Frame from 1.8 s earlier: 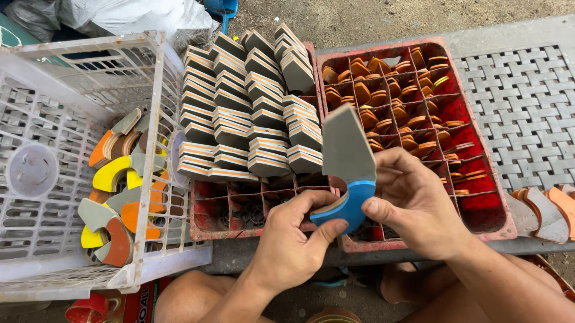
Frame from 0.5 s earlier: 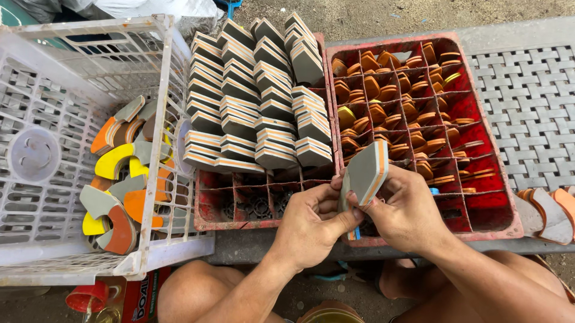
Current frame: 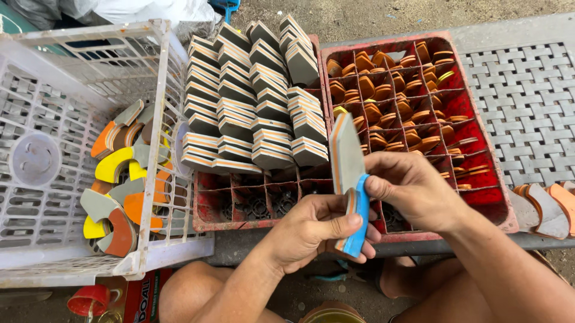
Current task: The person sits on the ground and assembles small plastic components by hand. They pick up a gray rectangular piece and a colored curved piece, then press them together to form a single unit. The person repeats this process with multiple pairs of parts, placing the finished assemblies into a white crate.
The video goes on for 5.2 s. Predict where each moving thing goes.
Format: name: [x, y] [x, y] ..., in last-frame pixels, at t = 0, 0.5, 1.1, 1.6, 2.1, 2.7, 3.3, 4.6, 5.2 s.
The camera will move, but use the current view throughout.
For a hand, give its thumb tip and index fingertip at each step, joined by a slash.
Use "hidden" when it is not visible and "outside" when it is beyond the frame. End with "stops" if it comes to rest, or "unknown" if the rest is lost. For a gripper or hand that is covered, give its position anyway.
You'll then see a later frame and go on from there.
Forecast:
gray knife-shaped piece with blue handle: [349, 175] [370, 177] [382, 139] outside [567, 99] [445, 143] [407, 128] [386, 143] [377, 148]
blue curved piece: hidden hidden hidden [417, 180] [428, 162] [420, 168] [369, 166] [366, 168] [366, 169]
left hand: [354, 219]/[369, 217] [374, 208]/[381, 208] [375, 183]/[376, 184] [408, 181]/[403, 173] [430, 157]/[412, 152] [423, 152]/[408, 152] [375, 190]/[362, 183] [372, 194]/[362, 193] [368, 192]/[362, 191]
right hand: [365, 183]/[350, 178] [402, 143]/[367, 183] [378, 166]/[357, 156] [563, 98]/[512, 103] [509, 137]/[494, 120] [410, 168]/[404, 151] [382, 170]/[377, 162] [368, 178]/[366, 175] [366, 177]/[367, 176]

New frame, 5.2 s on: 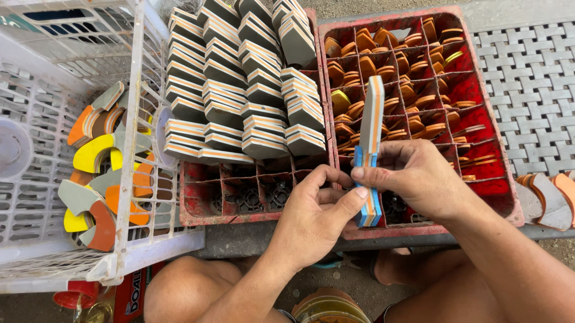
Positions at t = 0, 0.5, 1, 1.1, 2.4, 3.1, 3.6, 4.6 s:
gray knife-shaped piece with blue handle: [370, 144] [367, 147] [371, 148] [371, 148] [370, 149] [377, 150] [422, 158] [373, 155]
blue curved piece: [358, 166] [356, 168] [358, 168] [358, 169] [355, 168] [358, 171] [381, 202] [363, 200]
left hand: [360, 191]/[353, 189] [360, 191]/[352, 184] [359, 193]/[353, 186] [360, 193]/[354, 185] [363, 195]/[354, 184] [364, 199]/[353, 184] [373, 216]/[379, 198] [384, 241]/[378, 203]
right hand: [358, 174]/[359, 172] [356, 178]/[356, 172] [359, 180]/[356, 174] [360, 180]/[356, 175] [356, 180]/[354, 171] [357, 183]/[357, 177] [391, 201]/[369, 174] [386, 195]/[351, 178]

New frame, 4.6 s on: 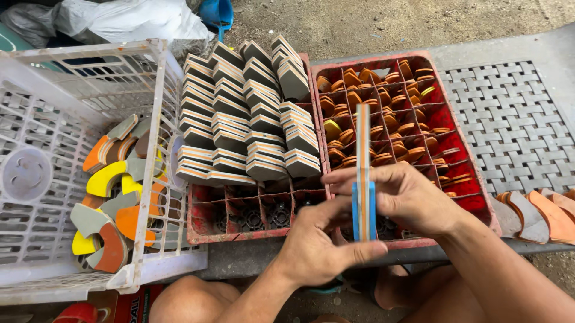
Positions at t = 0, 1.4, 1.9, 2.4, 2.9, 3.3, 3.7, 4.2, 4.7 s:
gray knife-shaped piece with blue handle: [363, 170] [354, 168] [377, 179] [393, 191] [350, 217] [368, 217] [361, 216] [345, 189] [336, 173]
blue curved piece: [356, 211] [346, 205] [365, 207] [367, 231] [347, 259] [354, 250] [351, 249] [335, 224] [317, 211]
left hand: [377, 249]/[370, 214] [370, 214]/[348, 209] [394, 258]/[355, 230] [352, 214]/[387, 234] [366, 221]/[378, 247] [335, 202]/[375, 236] [331, 197]/[372, 205] [298, 186]/[337, 175] [277, 192]/[334, 190]
right hand: [375, 205]/[344, 191] [396, 169]/[354, 164] [415, 132]/[376, 184] [423, 156]/[373, 200] [370, 169]/[345, 218] [416, 169]/[360, 221] [397, 178]/[350, 214] [383, 194]/[327, 170] [367, 213]/[325, 171]

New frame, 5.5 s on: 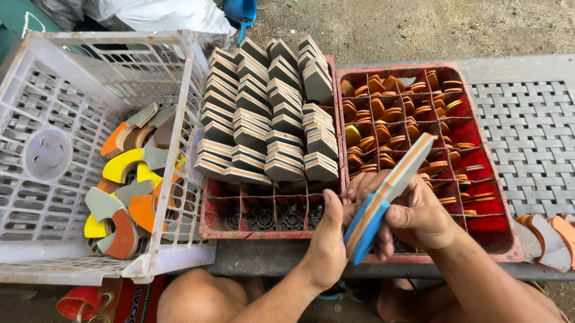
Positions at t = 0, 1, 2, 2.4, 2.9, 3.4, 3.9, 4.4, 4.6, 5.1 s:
gray knife-shaped piece with blue handle: [388, 191] [395, 254] [380, 188] [240, 222] [133, 181] [137, 156] stops
blue curved piece: [358, 223] [386, 255] [276, 272] [218, 282] [117, 195] [125, 174] stops
gray knife-shaped piece with striped edge: [321, 171] [321, 171] [321, 171] [321, 171] [321, 171] [321, 171] [328, 170] [322, 169] [324, 170] [337, 188]
left hand: [320, 191]/[388, 226] [352, 212]/[402, 276] [364, 240]/[386, 248] [251, 317]/[245, 252] [131, 208]/[108, 208] [159, 161]/[141, 147] [346, 171]/[306, 177] [341, 173]/[303, 187] [337, 174]/[306, 184] [332, 191]/[318, 181]
right hand: [401, 213]/[371, 200] [423, 255]/[382, 213] [352, 247]/[369, 231] [488, 145]/[476, 153] [422, 191]/[430, 183] [414, 192]/[418, 186] [406, 203]/[408, 190] [399, 209]/[408, 199] [397, 209]/[405, 196] [403, 207]/[396, 171]

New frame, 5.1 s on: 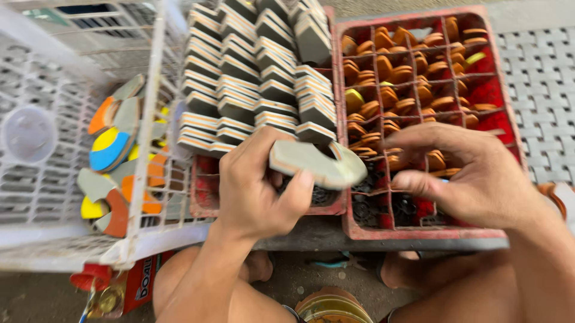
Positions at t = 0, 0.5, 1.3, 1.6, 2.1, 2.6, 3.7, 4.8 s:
gray knife-shaped piece with striped edge: [316, 164] [410, 148] [337, 151] [347, 159] [351, 161] [345, 166] [363, 160] [396, 138]
orange curved piece: hidden hidden hidden hidden hidden [430, 162] [369, 213] [355, 163]
left hand: [309, 168]/[296, 157] [399, 219]/[378, 170] [346, 178]/[342, 159] [350, 185]/[348, 163] [350, 185]/[346, 163] [350, 186]/[359, 166] [349, 193]/[372, 189] [361, 183]/[352, 169]
right hand: [392, 183]/[387, 142] [403, 171]/[409, 126] [389, 172]/[413, 165] [390, 169]/[415, 162] [393, 170]/[414, 162] [438, 136]/[442, 121] [382, 180]/[379, 162] [368, 170]/[366, 159]

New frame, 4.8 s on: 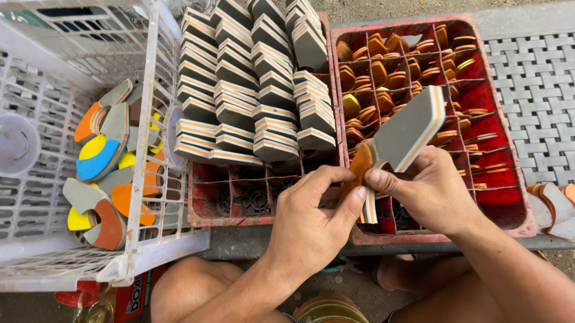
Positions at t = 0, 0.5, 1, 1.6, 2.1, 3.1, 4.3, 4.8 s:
gray knife-shaped piece with striped edge: [400, 144] [396, 146] [391, 144] [391, 141] [398, 143] [423, 153] [376, 150] [375, 150]
orange curved piece: [358, 169] [362, 167] [362, 164] [363, 161] [364, 170] [376, 195] [377, 204] [376, 205]
left hand: [367, 190]/[357, 175] [368, 194]/[360, 183] [366, 192]/[359, 183] [367, 192]/[362, 185] [367, 199]/[366, 183] [368, 209]/[369, 203] [384, 225]/[368, 193] [382, 224]/[370, 186]
right hand: [371, 176]/[368, 164] [368, 179]/[364, 171] [366, 177]/[363, 170] [365, 176]/[365, 166] [369, 172]/[369, 163] [394, 185]/[368, 151] [378, 183]/[357, 175] [374, 187]/[352, 173]

